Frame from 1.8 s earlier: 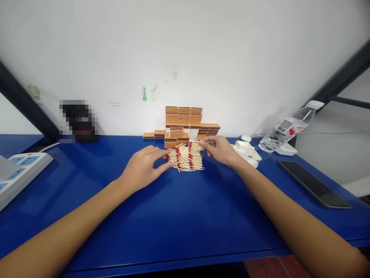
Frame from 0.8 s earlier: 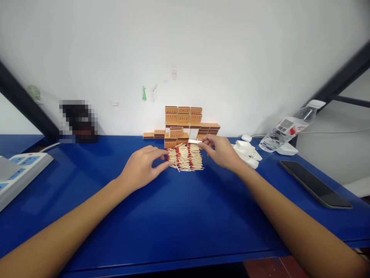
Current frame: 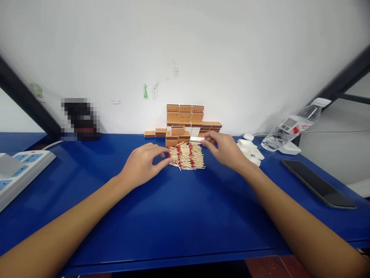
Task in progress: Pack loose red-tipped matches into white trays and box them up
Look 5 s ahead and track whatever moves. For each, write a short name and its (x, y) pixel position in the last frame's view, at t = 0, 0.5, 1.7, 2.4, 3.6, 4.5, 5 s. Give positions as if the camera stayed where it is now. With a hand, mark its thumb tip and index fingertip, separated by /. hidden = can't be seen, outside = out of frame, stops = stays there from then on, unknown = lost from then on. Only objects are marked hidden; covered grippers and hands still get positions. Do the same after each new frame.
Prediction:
white matchbox tray: (197, 140) (215, 135) hidden hidden hidden hidden hidden
orange matchbox sleeve: (150, 134) (150, 134) (150, 132) (142, 133) (190, 152) (217, 136) (214, 138)
white matchbox tray: hidden hidden hidden hidden (177, 155) (179, 153) (183, 160)
bunch of red-tipped matches: hidden hidden hidden hidden (178, 153) (179, 152) (183, 160)
left hand: (173, 160)/(169, 153) (171, 159)/(168, 152) (155, 139)/(149, 133) (148, 138)/(141, 134) (177, 163)/(175, 151) (175, 163)/(172, 152) (178, 169)/(177, 156)
right hand: (202, 141)/(201, 141) (220, 133)/(220, 136) (222, 144)/(225, 149) (219, 138)/(218, 142) (192, 149)/(191, 156) (217, 136)/(219, 138) (186, 150)/(192, 163)

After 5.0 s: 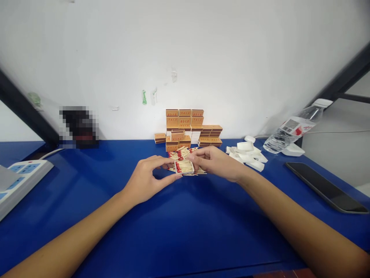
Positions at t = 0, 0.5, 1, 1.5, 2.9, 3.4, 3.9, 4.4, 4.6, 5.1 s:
white matchbox tray: (184, 167) (189, 170) (189, 169) (189, 166) (187, 161) (190, 157) (233, 139) (240, 152) stops
left hand: (180, 176)/(178, 162) (180, 179)/(179, 163) (184, 188)/(183, 180) (193, 202)/(191, 182) (192, 199)/(190, 181) (189, 194)/(187, 186) (187, 191)/(187, 186) (177, 175)/(178, 171) (166, 160)/(166, 156) (162, 142)/(156, 136)
right hand: (188, 156)/(194, 169) (187, 164)/(197, 174) (191, 162)/(194, 168) (192, 160)/(194, 165) (192, 162)/(193, 160) (195, 158)/(195, 156) (238, 134)/(240, 138) (246, 143)/(252, 147) (238, 143)/(241, 146) (226, 142)/(228, 147)

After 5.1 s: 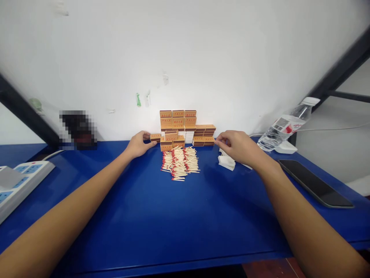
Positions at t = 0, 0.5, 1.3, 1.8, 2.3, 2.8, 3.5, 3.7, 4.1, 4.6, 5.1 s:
orange matchbox sleeve: (155, 137) (145, 134) (174, 161) (206, 136) (200, 137) stops
white matchbox tray: hidden hidden (164, 164) (167, 159) (170, 163) (172, 164) (179, 161) (179, 159) (178, 155) stops
bunch of red-tipped matches: hidden hidden hidden (167, 157) (169, 161) (170, 164) (177, 161) (178, 160) (178, 160) (178, 163) (178, 165)
left hand: (157, 142)/(152, 136) (151, 140)/(144, 134) (173, 173)/(170, 155) (168, 166)/(164, 154) (169, 171)/(168, 156) (170, 173)/(170, 157) (181, 194)/(178, 190) (181, 193)/(177, 187) (180, 192)/(178, 183) stops
right hand: (216, 142)/(219, 146) (211, 141)/(213, 145) (178, 158)/(182, 164) (209, 133)/(211, 140) (201, 137)/(205, 137) (187, 147)/(189, 152) (179, 155)/(184, 162) (180, 156)/(184, 161) (181, 155)/(184, 159) (183, 157)/(184, 159) (185, 156)/(185, 155)

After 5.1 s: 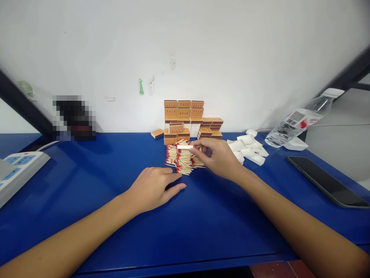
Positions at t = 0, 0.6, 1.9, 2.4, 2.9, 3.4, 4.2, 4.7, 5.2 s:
white matchbox tray: (185, 148) (185, 147) (251, 129) (262, 169) stops
orange matchbox sleeve: (157, 134) (157, 134) (157, 134) (157, 134) (157, 133) (142, 133) (153, 140) stops
left hand: (184, 185)/(182, 178) (184, 183)/(183, 175) (164, 154)/(164, 152) (158, 145)/(157, 143) (161, 136)/(153, 131) (144, 137)/(137, 134) (152, 147)/(148, 137) (155, 148)/(152, 138) (153, 148)/(152, 138)
right hand: (192, 150)/(191, 149) (192, 149)/(189, 147) (260, 129)/(270, 137) (256, 153)/(279, 165) (254, 174)/(254, 178) (226, 160)/(231, 157) (231, 161)/(243, 159) (217, 144)/(224, 143) (246, 137)/(245, 139)

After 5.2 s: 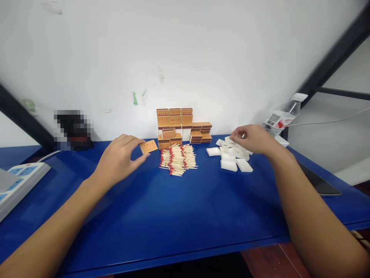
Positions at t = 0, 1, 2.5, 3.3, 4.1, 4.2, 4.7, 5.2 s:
white matchbox tray: hidden hidden (248, 137) (236, 134) (230, 137) stops
right hand: (231, 139)/(232, 140) (243, 139)/(248, 142) (252, 135)/(256, 136) (238, 134)/(243, 139) (222, 146)/(233, 150) (222, 148)/(231, 150) (228, 136)/(226, 137) (237, 152)/(239, 153)

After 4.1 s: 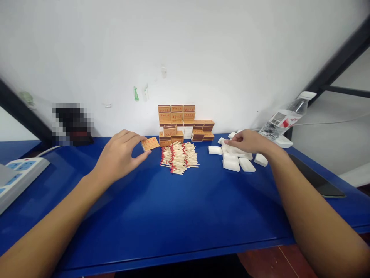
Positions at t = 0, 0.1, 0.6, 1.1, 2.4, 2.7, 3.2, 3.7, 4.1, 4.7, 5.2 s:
orange matchbox sleeve: (150, 144) (150, 143) (151, 144) (151, 145) (150, 144) (151, 144) (152, 145) (167, 156) (174, 161) (209, 132) (208, 133)
left hand: (149, 150)/(147, 142) (149, 149)/(147, 142) (149, 150)/(149, 143) (149, 150)/(149, 143) (149, 150)/(147, 141) (148, 150)/(148, 142) (150, 151)/(149, 143) (166, 164)/(165, 153) (172, 170)/(172, 155) (162, 160)/(160, 149) (161, 160)/(161, 149)
right hand: (224, 144)/(236, 148) (224, 146)/(233, 148) (230, 134)/(228, 135) (239, 150)/(241, 151) (218, 153)/(221, 151) (228, 142)/(230, 138) (236, 171)/(237, 167) (174, 158)/(176, 158) (176, 159)/(184, 166) (211, 131)/(218, 138) (209, 132)/(213, 134)

